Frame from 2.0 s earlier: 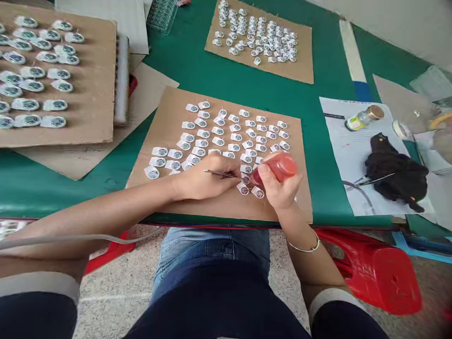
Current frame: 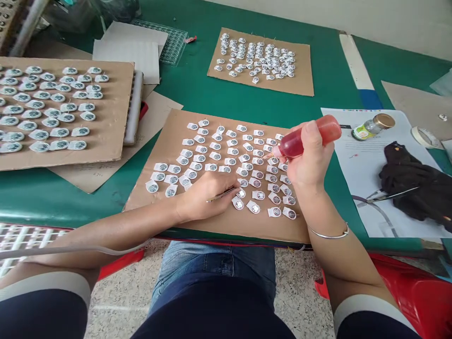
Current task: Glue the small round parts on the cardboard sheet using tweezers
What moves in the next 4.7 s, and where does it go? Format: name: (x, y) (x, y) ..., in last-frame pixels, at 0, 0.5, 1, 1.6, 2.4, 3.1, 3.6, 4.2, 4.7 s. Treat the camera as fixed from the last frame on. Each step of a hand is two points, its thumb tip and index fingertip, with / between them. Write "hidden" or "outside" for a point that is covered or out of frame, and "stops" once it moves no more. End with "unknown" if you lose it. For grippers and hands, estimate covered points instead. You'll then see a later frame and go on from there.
red glue squeeze bottle: (307, 138) (267, 154) (257, 160) (257, 158) (260, 154) (261, 158) (315, 166) (284, 189) (279, 188)
metal tweezers: (224, 194) (238, 223) (238, 224) (238, 225) (237, 223) (230, 211) (222, 191) stops
left hand: (235, 189)/(238, 193) (245, 207)/(240, 209) (244, 207)/(242, 209) (244, 207)/(241, 209) (242, 206)/(242, 206) (232, 199)/(233, 204) (235, 189)/(237, 194) stops
right hand: (307, 124)/(294, 140) (249, 153)/(254, 160) (239, 161)/(247, 164) (241, 158)/(248, 164) (244, 154)/(254, 164) (242, 161)/(253, 160) (288, 168)/(297, 155) (268, 185)/(279, 180) (265, 183)/(276, 179)

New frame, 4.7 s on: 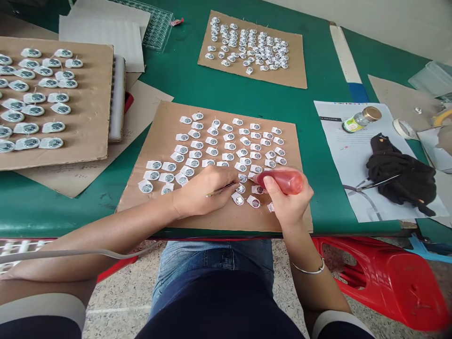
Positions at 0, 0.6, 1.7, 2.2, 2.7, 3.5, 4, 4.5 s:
red glue squeeze bottle: (280, 182) (281, 184) (279, 186) (277, 186) (345, 116) (288, 130) (268, 140) (261, 144)
metal tweezers: (223, 189) (223, 189) (222, 184) (221, 181) (224, 157) (223, 173) (236, 200) (239, 206)
left hand: (234, 185)/(238, 191) (234, 185)/(237, 190) (235, 183)/(237, 188) (233, 182)/(237, 186) (240, 163)/(243, 165) (232, 170)/(238, 173) (240, 184)/(237, 191) (243, 187)/(241, 191)
right hand: (266, 177)/(277, 173) (266, 180)/(277, 175) (264, 183)/(274, 177) (260, 184)/(271, 177) (362, 99)/(330, 109) (284, 120)/(279, 124) (254, 136)/(260, 139) (245, 144)/(255, 143)

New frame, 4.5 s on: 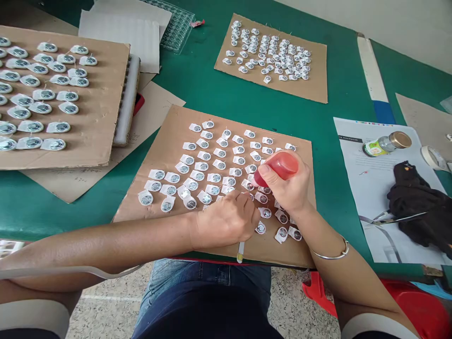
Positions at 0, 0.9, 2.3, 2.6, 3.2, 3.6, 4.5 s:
metal tweezers: (244, 233) (244, 231) (233, 207) (232, 206) (229, 198) (228, 192) (228, 191)
left hand: (251, 212)/(247, 214) (250, 211)/(245, 215) (241, 199)/(243, 205) (241, 199)/(245, 203) (244, 195)/(247, 202) (243, 192)/(246, 198) (243, 191)/(245, 196)

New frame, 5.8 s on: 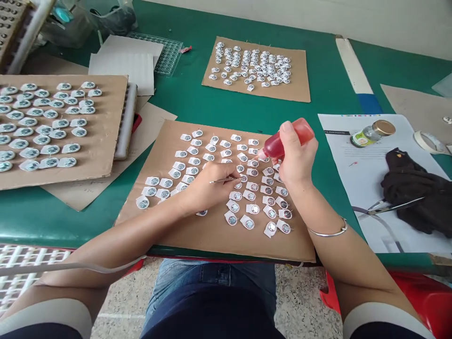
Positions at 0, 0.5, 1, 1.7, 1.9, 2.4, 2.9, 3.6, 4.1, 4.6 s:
red glue squeeze bottle: (286, 140) (273, 148) (259, 156) (259, 156) (259, 156) (260, 154) (261, 155) (265, 159) (280, 168) (275, 168)
metal tweezers: (227, 180) (228, 190) (241, 215) (240, 215) (240, 215) (239, 214) (234, 208) (226, 193) stops
left hand: (234, 181)/(240, 183) (234, 185)/(237, 191) (242, 198)/(241, 204) (241, 197)/(241, 204) (241, 197)/(241, 204) (240, 197)/(241, 202) (236, 194)/(238, 199) (235, 188)/(239, 192) stops

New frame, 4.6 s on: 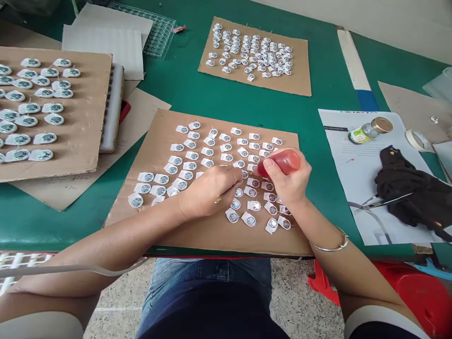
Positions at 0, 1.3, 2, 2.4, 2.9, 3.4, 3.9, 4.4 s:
red glue squeeze bottle: (280, 164) (277, 169) (276, 169) (274, 169) (319, 123) (288, 127) (294, 126) (288, 129)
metal tweezers: (227, 191) (224, 182) (223, 179) (223, 179) (212, 153) (223, 166) (223, 164) (219, 171)
left hand: (235, 184)/(238, 190) (234, 180)/(238, 186) (236, 178)/(238, 182) (237, 178)/(237, 183) (236, 159)/(236, 161) (234, 163)/(237, 166) (235, 164)/(240, 165) (232, 169)/(238, 169)
right hand: (264, 161)/(272, 158) (260, 168)/(270, 162) (259, 168)/(268, 163) (256, 168)/(265, 163) (322, 102)/(315, 118) (286, 115)/(281, 125) (292, 118)/(286, 121) (280, 121)/(279, 126)

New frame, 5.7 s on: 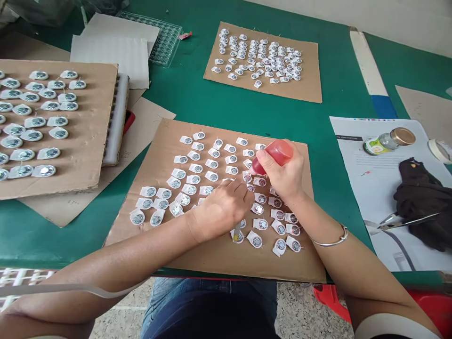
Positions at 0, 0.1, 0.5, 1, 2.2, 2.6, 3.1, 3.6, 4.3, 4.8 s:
red glue squeeze bottle: (273, 156) (273, 157) (273, 156) (275, 155) (275, 157) (273, 160) (273, 160) (283, 175) (281, 174) (278, 176)
metal tweezers: (239, 213) (239, 213) (239, 212) (239, 212) (229, 200) (227, 193) (229, 185) (230, 182) stops
left hand: (242, 198)/(243, 204) (242, 198)/(242, 204) (242, 196)/(243, 203) (241, 196)/(242, 204) (242, 191)/(245, 195) (239, 187)/(245, 190) (237, 184)/(242, 191) stops
right hand: (257, 152)/(266, 155) (258, 152)/(266, 155) (258, 152)/(268, 156) (260, 149)/(270, 155) (257, 154)/(270, 154) (254, 158)/(267, 155) (251, 162)/(266, 158) (268, 172)/(278, 168) (265, 171)/(277, 167) (263, 173)/(273, 169)

